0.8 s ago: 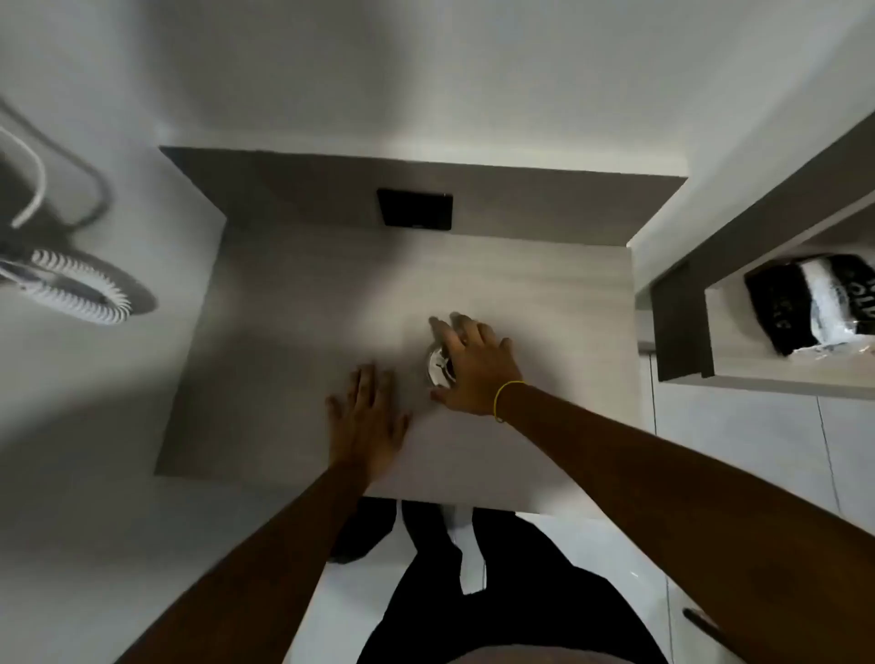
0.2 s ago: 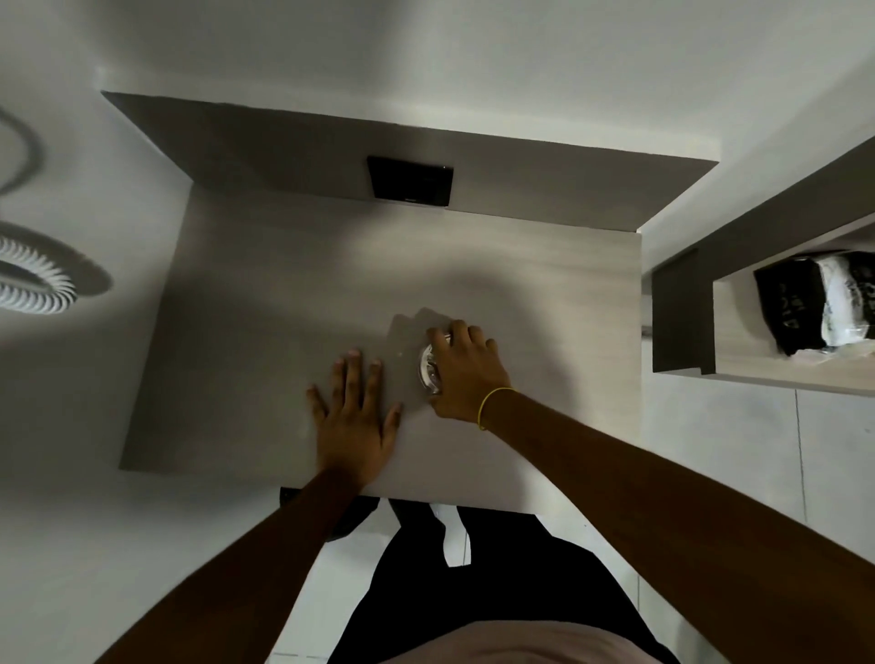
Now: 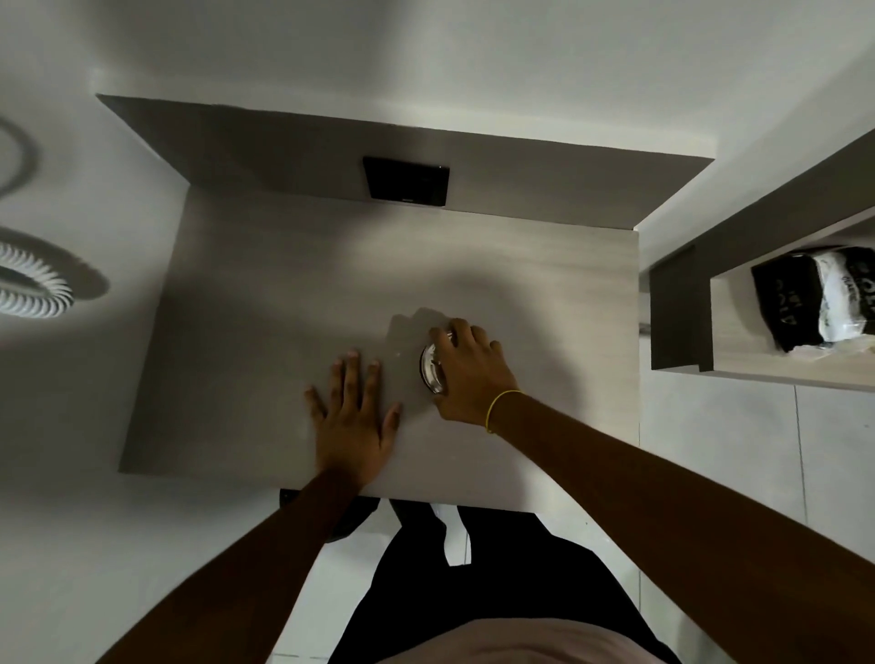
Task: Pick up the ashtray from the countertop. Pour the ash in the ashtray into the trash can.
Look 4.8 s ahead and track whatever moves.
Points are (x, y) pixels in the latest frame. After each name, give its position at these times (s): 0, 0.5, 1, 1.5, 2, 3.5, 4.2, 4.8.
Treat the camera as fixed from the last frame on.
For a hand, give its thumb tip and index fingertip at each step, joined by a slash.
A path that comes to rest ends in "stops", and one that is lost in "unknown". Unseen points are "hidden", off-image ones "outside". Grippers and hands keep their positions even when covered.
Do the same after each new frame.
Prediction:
metal ashtray lid with center hole: (437, 366) (510, 362) (525, 370) (539, 365) stops
round metal ashtray bowl: hidden (451, 366) (451, 366) (450, 366) (437, 367) (308, 498) (303, 502) (308, 505)
left hand: (394, 406)/(371, 364) (392, 407)/(370, 366) (390, 408)/(368, 366) (389, 409)/(368, 363) (374, 412)/(360, 384) (360, 599)/(358, 571) (361, 595)/(354, 561) (364, 591)/(358, 558)
right hand: (441, 408)/(438, 337) (496, 396)/(517, 327) (515, 390)/(537, 344) (467, 349)/(470, 332) (463, 358)/(449, 353) (325, 491)/(309, 489) (332, 490)/(293, 503) (330, 491)/(320, 493)

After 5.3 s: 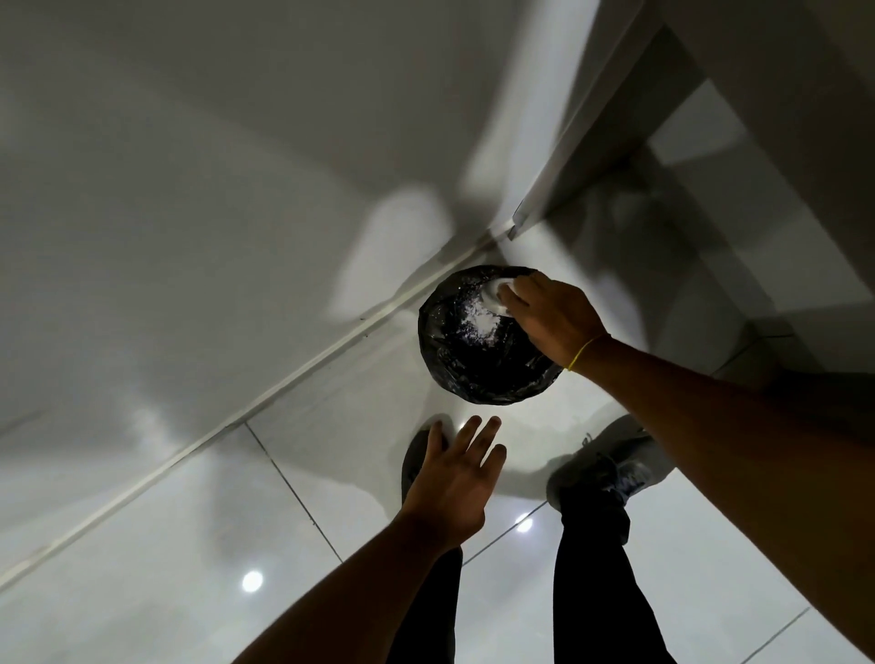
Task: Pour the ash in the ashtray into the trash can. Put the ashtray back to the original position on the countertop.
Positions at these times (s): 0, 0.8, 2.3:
round metal ashtray bowl: (500, 296) (632, 330) outside
left hand: (465, 486)/(492, 443) (462, 561)/(487, 429) outside
right hand: (535, 306)/(514, 287) (641, 376)/(668, 340) outside

